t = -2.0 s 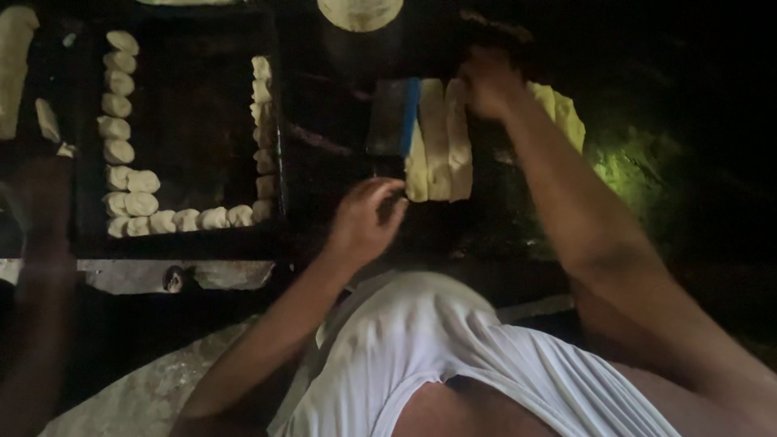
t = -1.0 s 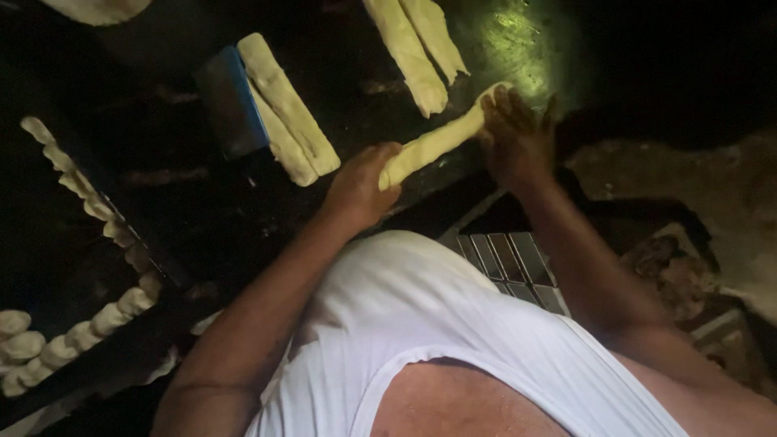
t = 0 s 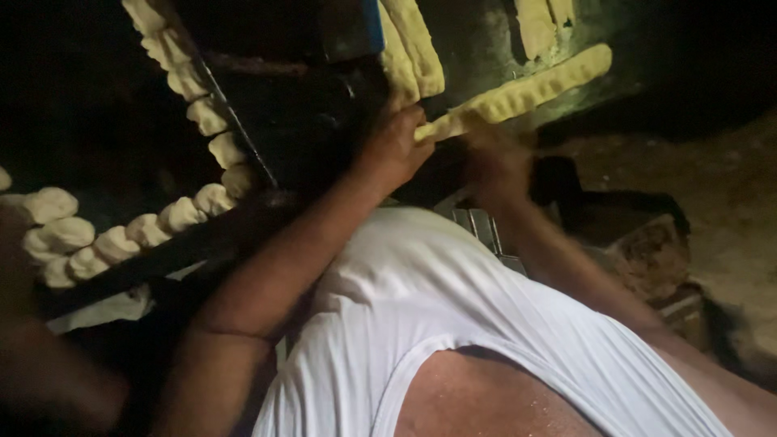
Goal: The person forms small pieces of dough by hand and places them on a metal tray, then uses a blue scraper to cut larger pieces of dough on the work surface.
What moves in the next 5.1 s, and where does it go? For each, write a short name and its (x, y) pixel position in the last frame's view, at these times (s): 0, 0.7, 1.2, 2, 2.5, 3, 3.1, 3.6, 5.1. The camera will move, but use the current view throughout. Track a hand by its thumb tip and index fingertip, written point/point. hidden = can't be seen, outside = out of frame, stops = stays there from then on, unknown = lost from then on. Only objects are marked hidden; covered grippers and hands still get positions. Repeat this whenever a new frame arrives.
blue-handled dough scraper: (352, 27) (352, 27) (396, 46) (560, 84) (649, 42) (462, 31) (380, 1) stops
long dough strip: (512, 98) (467, 127) (467, 127) (467, 127) hidden hidden hidden hidden hidden
small cut dough piece: hidden hidden hidden (395, 142) (395, 142) (402, 153) (390, 157) (317, 161) (346, 129)
left hand: (432, 142)/(421, 117) (413, 124)/(414, 121) (425, 132)/(417, 125) (392, 133)/(382, 130) (379, 139)/(371, 127) (387, 166)/(384, 146) (378, 166)/(373, 138) (313, 171)/(303, 141) (360, 133)/(352, 126)
right hand: (474, 146)/(462, 116) (445, 64)/(445, 58) outside (563, 75)/(578, 47) (593, 53)/(596, 34) outside outside (600, 102)/(599, 100) (359, 106)/(364, 88)

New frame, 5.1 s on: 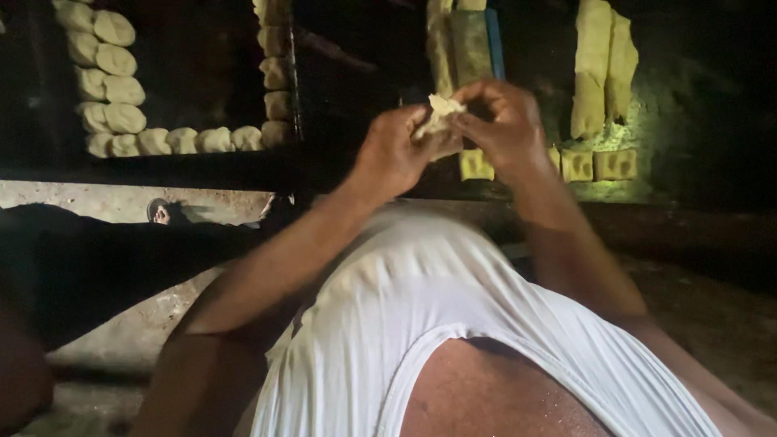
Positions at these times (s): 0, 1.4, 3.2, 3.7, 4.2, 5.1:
small cut dough piece: (439, 124) (412, 121) outside hidden hidden hidden
small cut dough piece: (476, 165) (476, 165) (476, 165) (476, 165) (476, 165) (429, 147)
left hand: (444, 134)/(437, 128) (400, 136)/(384, 131) (292, 144)/(274, 107) (271, 124)/(259, 91) outside (294, 3)/outside
right hand: (450, 113)/(459, 101) (437, 99)/(434, 73) outside outside (462, 84)/(454, 77) (443, 140)/(456, 129)

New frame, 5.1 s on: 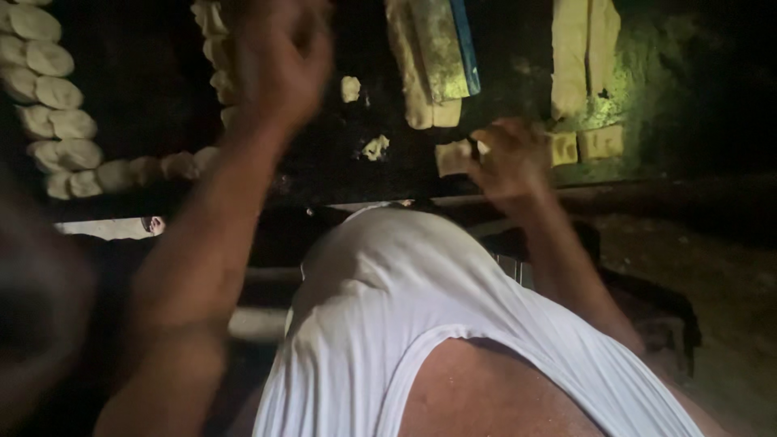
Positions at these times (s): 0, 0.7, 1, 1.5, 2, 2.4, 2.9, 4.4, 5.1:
small cut dough piece: (454, 158) (363, 143) (398, 151) (447, 154) (465, 165) (474, 174) (476, 162) (437, 161) (307, 145)
torn dough scrap: hidden hidden hidden hidden (539, 166) (471, 146) hidden hidden hidden
left hand: (319, 28)/(317, 3) (378, 159)/(369, 130) (413, 166)/(410, 149) (456, 165)/(456, 149) (469, 174)/(464, 162) (482, 172)/(478, 173) (461, 158)/(462, 148) (323, 137)/(301, 103) (302, 116)/(289, 98)
right hand: (472, 153)/(484, 140) (456, 146)/(447, 132) (482, 177)/(478, 169) (633, 112)/(634, 108) (556, 168)/(552, 158) (475, 146)/(475, 133) (477, 162)/(478, 144) (458, 154)/(459, 153) (363, 142)/(348, 125)

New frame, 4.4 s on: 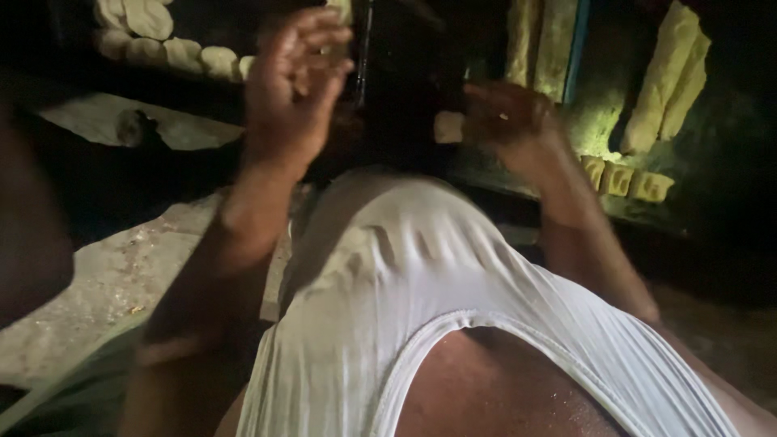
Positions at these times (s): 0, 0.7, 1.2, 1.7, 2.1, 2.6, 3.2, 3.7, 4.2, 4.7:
small cut dough piece: (449, 126) (323, 55) (319, 55) (316, 36) (312, 16) stops
small cut dough piece: (579, 179) (579, 179) (561, 168) (546, 158) (491, 151) (468, 113) (494, 110) (480, 106) (501, 107) (475, 78)
left hand: (341, 62)/(327, 15) (324, 38)/(315, 10) (322, 54)/(325, 43) (373, 43)/(380, 10) (487, 157)/(484, 146) (457, 117)/(462, 104) (488, 131)/(485, 120) (477, 93)/(482, 84) (497, 123)/(499, 97) (467, 101)/(473, 85)
right hand: (472, 128)/(473, 127) (382, 76)/(372, 48) (526, 113)/(527, 107) (564, 156)/(568, 141) (557, 134)/(554, 129) (639, 101)/(637, 102) (501, 110)/(515, 76) (478, 132)/(486, 121) (511, 72)/(525, 68) (482, 95)/(482, 85)

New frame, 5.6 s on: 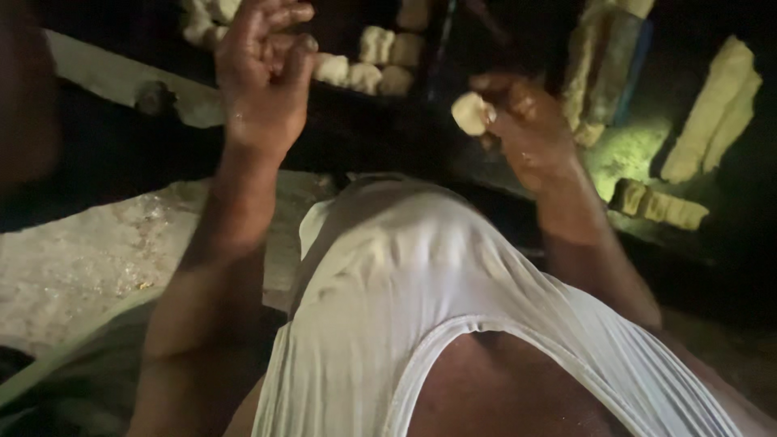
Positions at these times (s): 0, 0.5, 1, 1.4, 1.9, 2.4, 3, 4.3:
small cut dough piece: (472, 113) (348, 48) (352, 45) (351, 34) (349, 16) stops
small cut dough piece: (630, 197) (630, 197) (630, 197) (630, 197) (621, 189) (522, 100) (539, 107) (588, 119)
left hand: (308, 37)/outside (332, 44)/(347, 14) (342, 44)/(352, 31) (418, 54)/(450, 24) (551, 191)/(558, 165) (468, 112)/(486, 83) (509, 122)/(515, 108) (553, 141)/(548, 105)
right hand: (479, 115)/(478, 84) (458, 56)/(454, 41) (599, 143)/(593, 138) (643, 181)/(645, 166) (577, 196)/(586, 188) (675, 167)/(673, 124) (622, 161)/(638, 140) (569, 115)/(573, 102)

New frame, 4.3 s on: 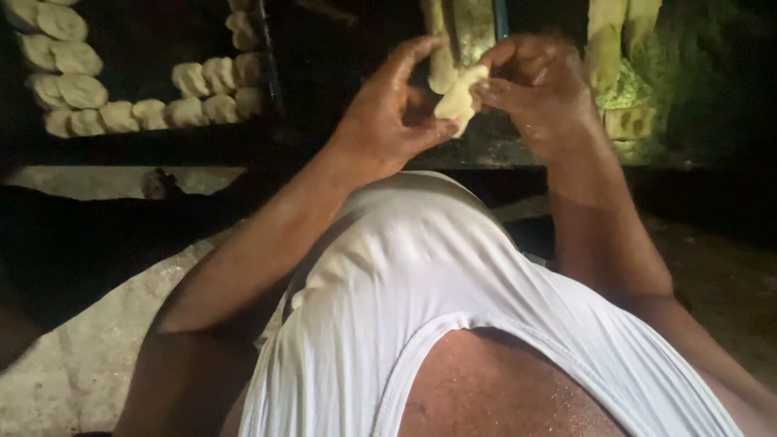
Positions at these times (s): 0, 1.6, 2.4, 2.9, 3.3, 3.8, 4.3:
small cut dough piece: (460, 100) (382, 93) hidden hidden (151, 65) stops
small cut dough piece: (601, 130) (601, 130) (601, 130) (601, 130) (579, 113) (441, 79) (423, 84)
left hand: (460, 120)/(445, 86) (304, 163)/(289, 130) unknown
right hand: (473, 87)/(476, 72) (393, 82)/(385, 64) (382, 50)/(370, 35) (623, 93)/(609, 85) (569, 133)/(581, 122) (601, 49)/(615, 34) (609, 80)/(605, 75)

